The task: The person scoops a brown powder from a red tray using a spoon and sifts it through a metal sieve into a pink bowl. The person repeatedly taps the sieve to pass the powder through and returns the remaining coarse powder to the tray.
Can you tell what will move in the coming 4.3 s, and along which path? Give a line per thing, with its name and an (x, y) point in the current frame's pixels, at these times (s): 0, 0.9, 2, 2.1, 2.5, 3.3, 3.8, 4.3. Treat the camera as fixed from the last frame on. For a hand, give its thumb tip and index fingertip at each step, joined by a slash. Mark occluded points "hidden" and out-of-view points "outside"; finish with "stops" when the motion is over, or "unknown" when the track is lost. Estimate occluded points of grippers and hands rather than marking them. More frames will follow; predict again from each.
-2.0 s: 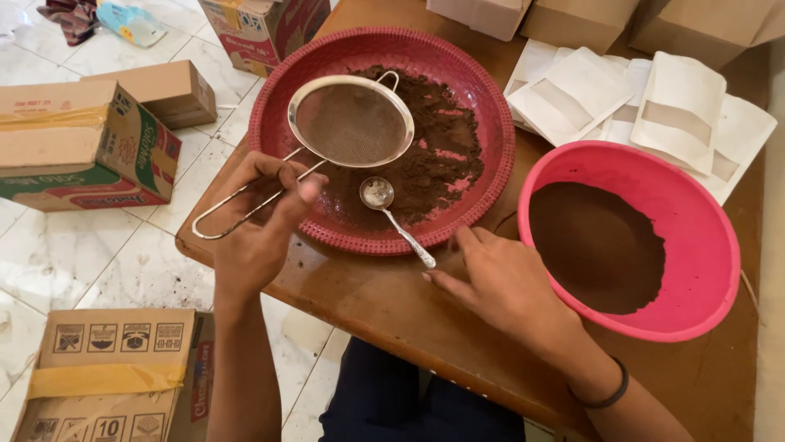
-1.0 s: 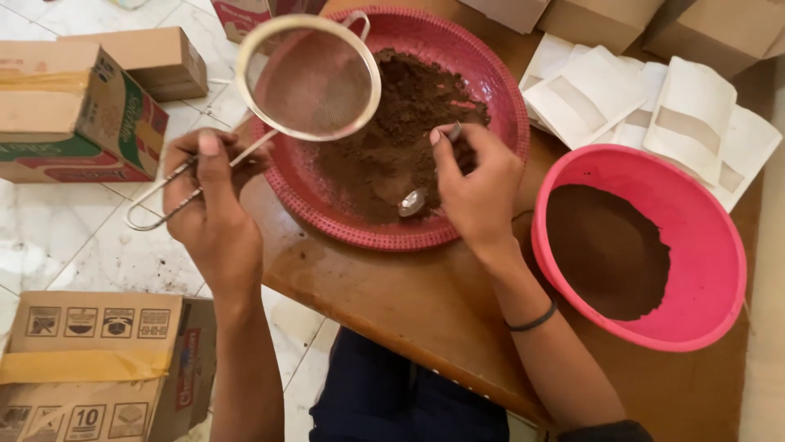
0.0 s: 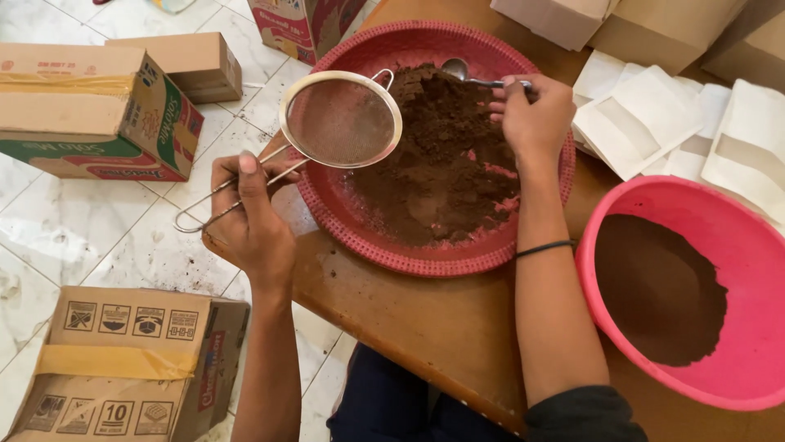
metal sieve with wire handle: (332, 124) (344, 133) (404, 153) (411, 161) (412, 182) (411, 174) (408, 175) (402, 175)
small metal spoon: (486, 82) (473, 105) (471, 150) (470, 161) (467, 181) (505, 155) (506, 156) (532, 163)
left hand: (242, 161)/(262, 171) (239, 151)/(264, 164) (326, 166)/(341, 174) (329, 173)/(343, 181) (323, 188)/(340, 197) (323, 183)/(339, 191) (323, 181)/(340, 190) (318, 185)/(336, 196)
right hand: (510, 76)/(498, 83) (501, 99)/(494, 102) (518, 151)/(507, 150) (510, 166)/(498, 162) (493, 201)/(484, 193) (520, 198)/(514, 188) (520, 202)/(514, 191) (546, 206)/(545, 189)

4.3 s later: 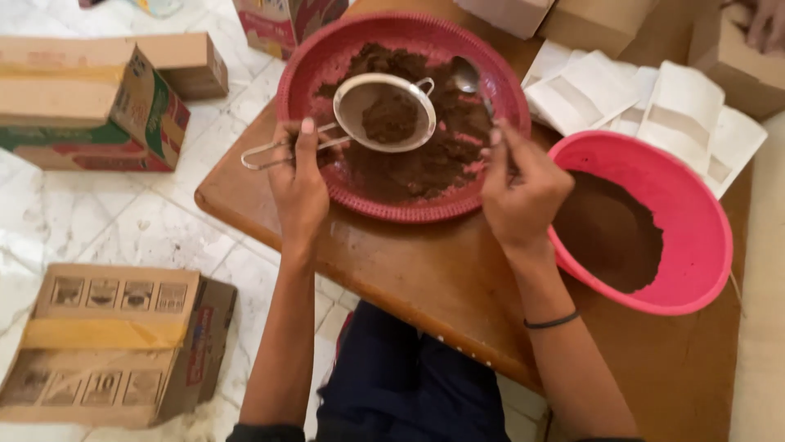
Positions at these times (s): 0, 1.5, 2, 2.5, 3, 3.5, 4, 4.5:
metal sieve with wire handle: (377, 115) (469, 165) (509, 152) (509, 154) (584, 137) (666, 149) (665, 174) (658, 165)
small metal spoon: (485, 104) (466, 194) stops
left hand: (304, 122)/(320, 135) (497, 231)/(494, 221) (535, 220)/(541, 195) (532, 222)/(547, 196) (620, 238)/(641, 204) (750, 257)/(762, 208) (760, 244)/(777, 185) (707, 91)/(633, 112)
right hand: (496, 136)/(494, 120) (550, 300)/(546, 277) (664, 343)/(646, 323) (686, 333)/(666, 313) (646, 336)/(687, 229) (769, 245)/(762, 236) outside outside

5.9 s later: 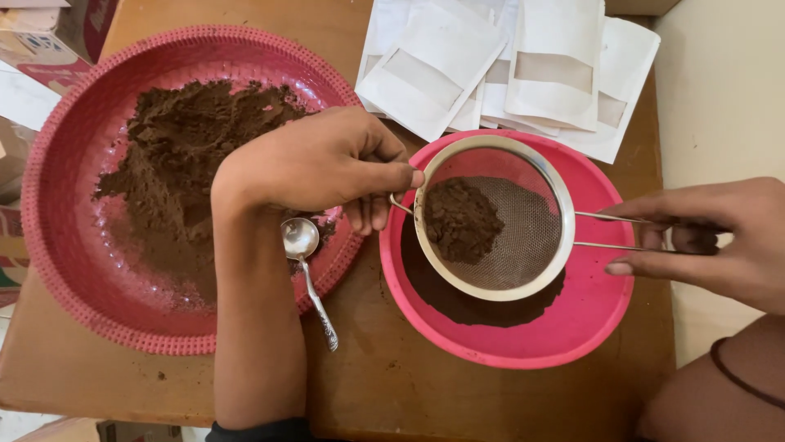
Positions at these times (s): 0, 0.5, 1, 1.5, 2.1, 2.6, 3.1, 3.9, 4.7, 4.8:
metal sieve with wire handle: (505, 219) (519, 207) (530, 216) (532, 220) (532, 212) (526, 219) (527, 206) (525, 199) (527, 194) (527, 192)
left hand: (407, 178)/(379, 211) (428, 177)/(417, 173) (420, 235)/(418, 138) (432, 238)/(423, 137) (396, 192)/(400, 137) (426, 243)/(425, 96) (425, 236)/(424, 104) (429, 213)/(422, 101) (439, 199)/(423, 104) (436, 198)/(420, 103)
right hand: (618, 273)/(599, 212) (629, 249)/(608, 194) (648, 256)/(622, 192) (652, 266)/(624, 198) (649, 259)/(622, 194) (642, 260)/(613, 195) (641, 254)/(617, 190) stops

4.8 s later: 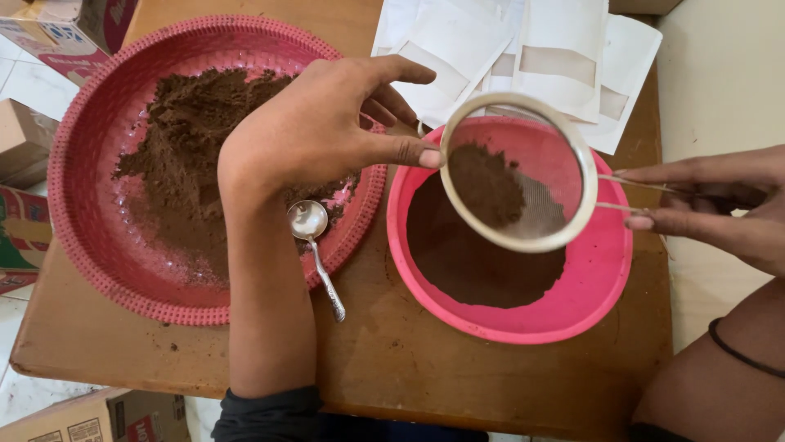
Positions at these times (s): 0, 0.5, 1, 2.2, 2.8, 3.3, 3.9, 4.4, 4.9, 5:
metal sieve with wire handle: (530, 174) (538, 167) (507, 168) (524, 153) (534, 175) (533, 177) (540, 175) (534, 179) stops
left hand: (444, 169)/(431, 83) (420, 161)/(430, 109) (416, 128)/(423, 146) (406, 144)/(421, 157) (417, 98)/(385, 139) (433, 144)/(421, 138) (416, 164)/(418, 145) (410, 169)/(415, 141) (424, 156)/(414, 128) (418, 156)/(415, 127)
right hand: (637, 230)/(616, 170) (639, 219)/(634, 179) (591, 223)/(594, 196) (680, 87)/(642, 111) (672, 93)/(639, 118) (671, 92)/(638, 120) (687, 90)/(651, 117) (673, 91)/(642, 120) (669, 88)/(641, 117) (666, 88)/(634, 121)

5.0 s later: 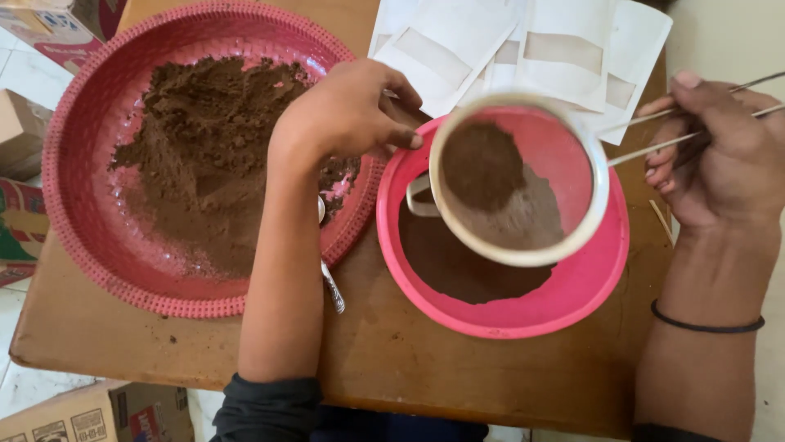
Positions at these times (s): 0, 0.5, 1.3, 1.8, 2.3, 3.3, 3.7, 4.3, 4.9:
metal sieve with wire handle: (532, 174) (532, 152) (543, 160) (545, 169) (550, 170) (555, 161) (556, 159) (553, 164) (550, 155)
left hand: (418, 145)/(415, 116) (415, 135)/(416, 116) (405, 153)/(404, 135) (416, 145)/(418, 117) (406, 158)/(414, 134) (410, 145)/(423, 118) (432, 147)/(430, 120) (405, 152)/(427, 138) (422, 144)/(424, 114)
right hand: (675, 73)/(641, 108) (686, 69)/(649, 98) (696, 74)/(660, 103) (694, 73)/(658, 103) (695, 73)/(662, 104) (712, 65)/(675, 103) stops

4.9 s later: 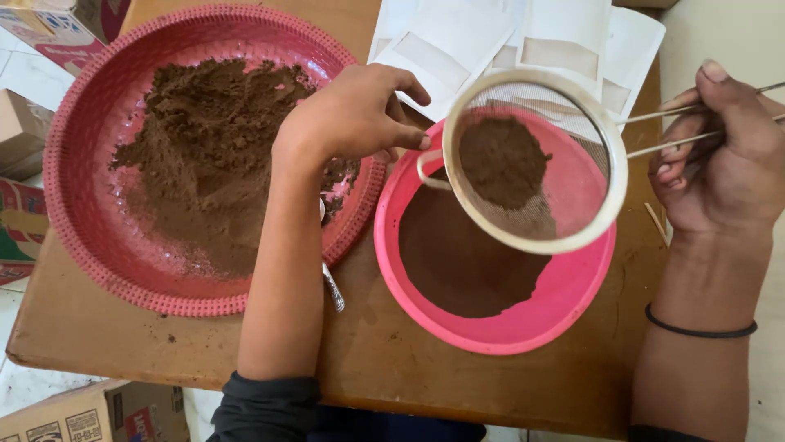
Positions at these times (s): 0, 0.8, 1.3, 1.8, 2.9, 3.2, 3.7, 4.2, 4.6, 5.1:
metal sieve with wire handle: (547, 157) (545, 153) (544, 152) (542, 144) (545, 170) (547, 158) (549, 146) (539, 149) (542, 138) (541, 142)
left hand: (422, 144)/(423, 116) (412, 139)/(406, 117) (404, 149)/(411, 121) (417, 142)/(416, 127) (418, 149)/(416, 122) (415, 143)/(426, 116) (428, 129)/(411, 112) (428, 191)/(436, 1) (437, 188)/outside (436, 172)/(430, 5)
right hand: (708, 68)/(670, 105) (710, 65)/(674, 103) (707, 66)/(668, 99) (711, 62)/(669, 97) (716, 62)/(674, 99) (720, 64)/(676, 101) (728, 61)/(681, 95) (704, 64)/(664, 99) stops

